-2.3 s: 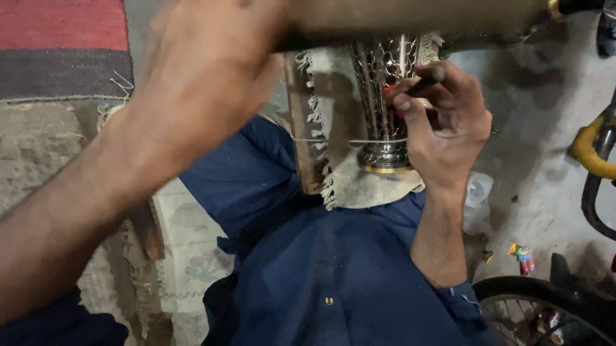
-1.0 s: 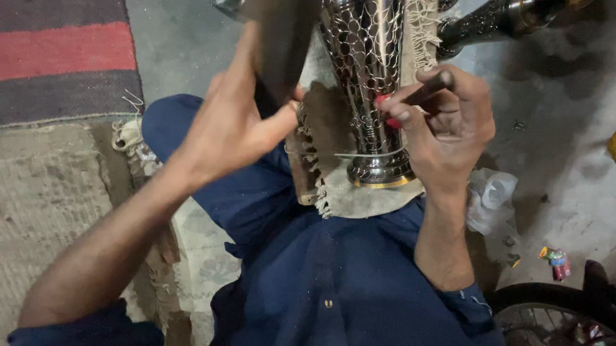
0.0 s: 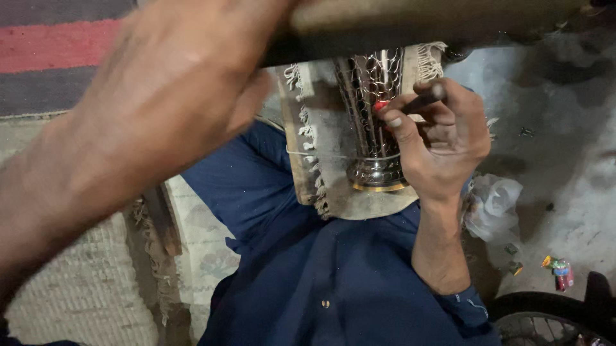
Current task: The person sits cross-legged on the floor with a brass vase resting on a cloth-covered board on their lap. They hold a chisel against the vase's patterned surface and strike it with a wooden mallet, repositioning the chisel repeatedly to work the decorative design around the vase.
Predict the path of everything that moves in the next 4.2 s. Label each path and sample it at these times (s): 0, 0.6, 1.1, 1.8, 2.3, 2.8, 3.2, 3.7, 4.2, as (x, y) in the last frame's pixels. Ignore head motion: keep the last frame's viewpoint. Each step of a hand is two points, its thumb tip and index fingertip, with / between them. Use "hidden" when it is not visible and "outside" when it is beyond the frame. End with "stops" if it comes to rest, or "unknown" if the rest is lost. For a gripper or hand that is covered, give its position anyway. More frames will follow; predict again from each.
wooden mallet stick: (356, 27) (363, 21) (286, 14) outside outside (312, 17) outside outside outside
metal chisel with red tip: (412, 104) (409, 106) (414, 101) (420, 93) (411, 95) (406, 98) (404, 100) (404, 98) (408, 94)
left hand: (255, 54)/outside (255, 43)/(285, 12) (256, 18)/outside outside (268, 48)/outside (270, 21)/outside (268, 25)/outside outside (285, 25)/outside
right hand: (396, 110)/(424, 94) (393, 114)/(421, 95) (400, 106)/(429, 83) (403, 101)/(427, 79) (397, 105)/(425, 79) (391, 107)/(415, 78) (390, 109)/(411, 87) (392, 108)/(409, 83) (394, 105)/(417, 77)

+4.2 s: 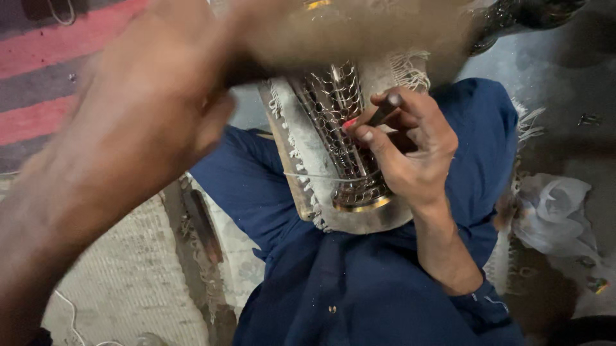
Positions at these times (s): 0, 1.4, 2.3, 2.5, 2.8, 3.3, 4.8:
wooden mallet stick: (298, 40) (292, 54) (285, 55) (282, 47) (241, 40) (195, 1) (231, 155)
metal chisel with red tip: (377, 115) (365, 110) (360, 113) (362, 112) (362, 108) (348, 106) (378, 96)
patterned metal vase with gold bands: (337, 104) (337, 104) (337, 104) (337, 104) (337, 104) (337, 104) (313, 107)
left hand: (218, 90)/(249, 8) (223, 105)/(252, 13) (212, 98)/(251, 23) (212, 95)/(246, 15) (199, 54)/(251, 2) (229, 79)/(218, 4) (373, 208)/(380, 212)
right hand: (366, 127)/(381, 100) (358, 125)/(367, 92) (355, 130)/(362, 97) (357, 131)/(363, 91) (357, 125)/(365, 86) (354, 127)/(352, 84) (372, 107)/(375, 78)

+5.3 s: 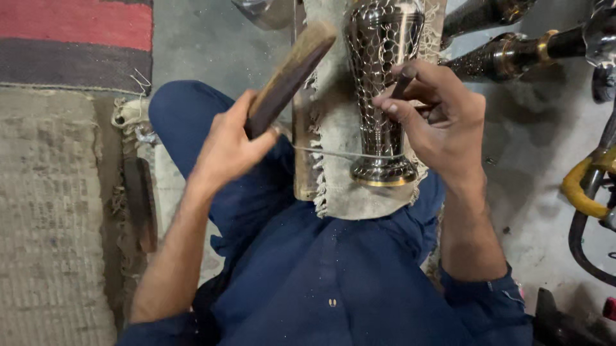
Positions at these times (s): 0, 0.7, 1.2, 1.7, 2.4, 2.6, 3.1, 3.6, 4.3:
wooden mallet stick: (284, 85) (286, 79) (300, 49) (277, 69) (289, 25) (294, 48) (254, 68) (264, 67) (285, 81)
metal chisel with red tip: (398, 89) (396, 90) (397, 87) (397, 90) (399, 88) (406, 84) (404, 77) (405, 95) (401, 96)
left hand: (275, 132)/(265, 95) (260, 100)/(278, 26) (259, 96)/(282, 28) (253, 82)/(282, 28) (266, 65)/(280, 16) (262, 77)/(284, 19) (238, 76)/(269, 30) (283, 116)/(268, 74) (272, 105)/(286, 33)
right hand: (392, 101)/(402, 69) (389, 97)/(402, 71) (394, 97)/(403, 66) (391, 99)/(399, 69) (395, 96)/(399, 71) (402, 89)/(411, 66) (395, 85)/(403, 57) (398, 103)/(406, 76) (395, 103)/(406, 72)

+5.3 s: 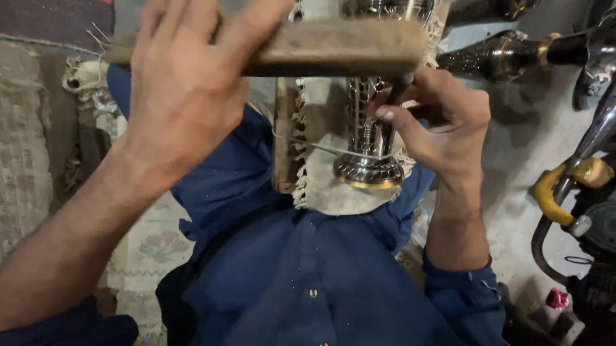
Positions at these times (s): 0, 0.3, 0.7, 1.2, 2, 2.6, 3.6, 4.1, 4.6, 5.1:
wooden mallet stick: (274, 50) (268, 30) (262, 22) (256, 19) (164, 49) (279, 96) (243, 68) (225, 79) (277, 73) (271, 57)
metal chisel with red tip: (396, 93) (394, 95) (394, 95) (398, 93) (430, 74) (383, 73) (381, 62) (381, 71) stops
left hand: (246, 67)/(275, 6) (243, 72)/(262, 20) (241, 66)/(266, 9) (256, 53)/outside (265, 106)/(248, 58) (265, 149)/(250, 95) (234, 113)/(215, 50) (246, 103)/(215, 51) (239, 100)/(238, 38) (241, 102)/(234, 41)
right hand: (385, 106)/(394, 78) (384, 104)/(393, 74) (386, 103)/(393, 82) (388, 98)/(396, 74) (424, 84)/(440, 52) (386, 90)/(385, 54) (379, 87)/(388, 47) (375, 89)/(376, 61) (381, 88)/(378, 56) (375, 88)/(377, 61)

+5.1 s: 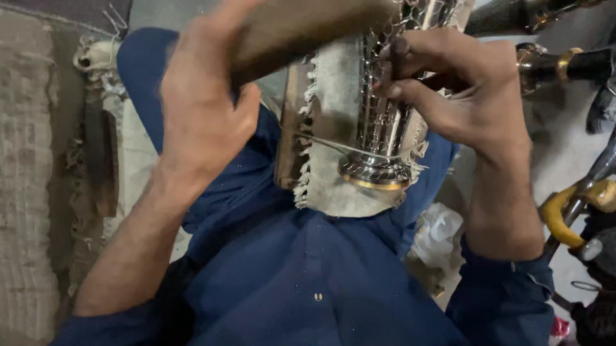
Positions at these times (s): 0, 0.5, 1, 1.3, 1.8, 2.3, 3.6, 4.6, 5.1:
wooden mallet stick: (284, 37) (249, 47) (285, 48) (230, 26) (266, 42) (261, 44) (256, 116) (236, 82) (234, 87)
metal chisel with red tip: (396, 63) (397, 69) (396, 71) (492, 37) (515, 44) (475, 114) (374, 84) (373, 76) (375, 81)
patterned metal vase with gold bands: (393, 71) (393, 71) (393, 71) (393, 71) (393, 71) (388, 58) (398, 78) stops
left hand: (249, 86)/(247, 16) (248, 86)/(267, 19) (242, 76)/(259, 23) (228, 77)/(215, 15) (234, 81)/(245, 40) (411, 200)/(430, 191) (265, 162)/(247, 130) (246, 132)/(228, 83) (255, 132)/(237, 78)
right hand: (389, 83)/(393, 54) (398, 87)/(393, 53) (395, 87)/(393, 56) (473, 47)/(495, 19) (486, 51)/(499, 50) (472, 111)/(475, 106) (391, 103)/(368, 65) (382, 101)/(372, 61) (391, 110)/(380, 65)

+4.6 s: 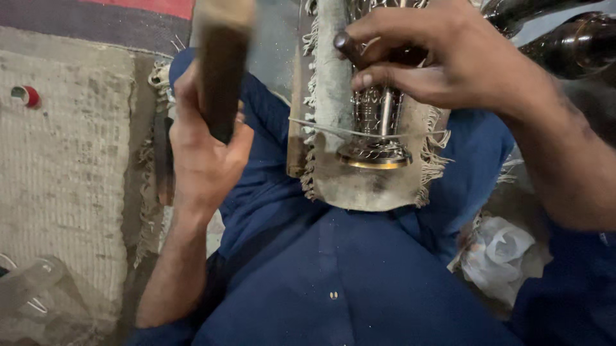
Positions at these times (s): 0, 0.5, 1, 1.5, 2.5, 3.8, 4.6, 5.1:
wooden mallet stick: (221, 67) (220, 72) (271, 67) (245, 53) (245, 50) (255, 55) (268, 56) (248, 8)
metal chisel with red tip: (352, 54) (355, 59) (355, 57) (355, 57) (412, 27) (507, 115) (434, 88) (399, 86)
patterned metal vase with gold bands: (383, 58) (383, 58) (383, 58) (383, 58) (383, 58) (371, 43) (372, 53) (372, 53)
left hand: (242, 116)/(211, 66) (251, 117)/(216, 61) (248, 108)/(230, 54) (249, 99)/(209, 44) (250, 105)/(234, 58) (412, 177)/(426, 168) (258, 83)/(247, 47) (282, 81)/(274, 35)
right hand: (366, 79)/(348, 38) (376, 88)/(356, 42) (375, 85)/(359, 42) (372, 78)/(350, 44) (413, 48)/(410, 14) (496, 116)/(498, 113) (412, 94)/(439, 77) (387, 93)/(412, 77)

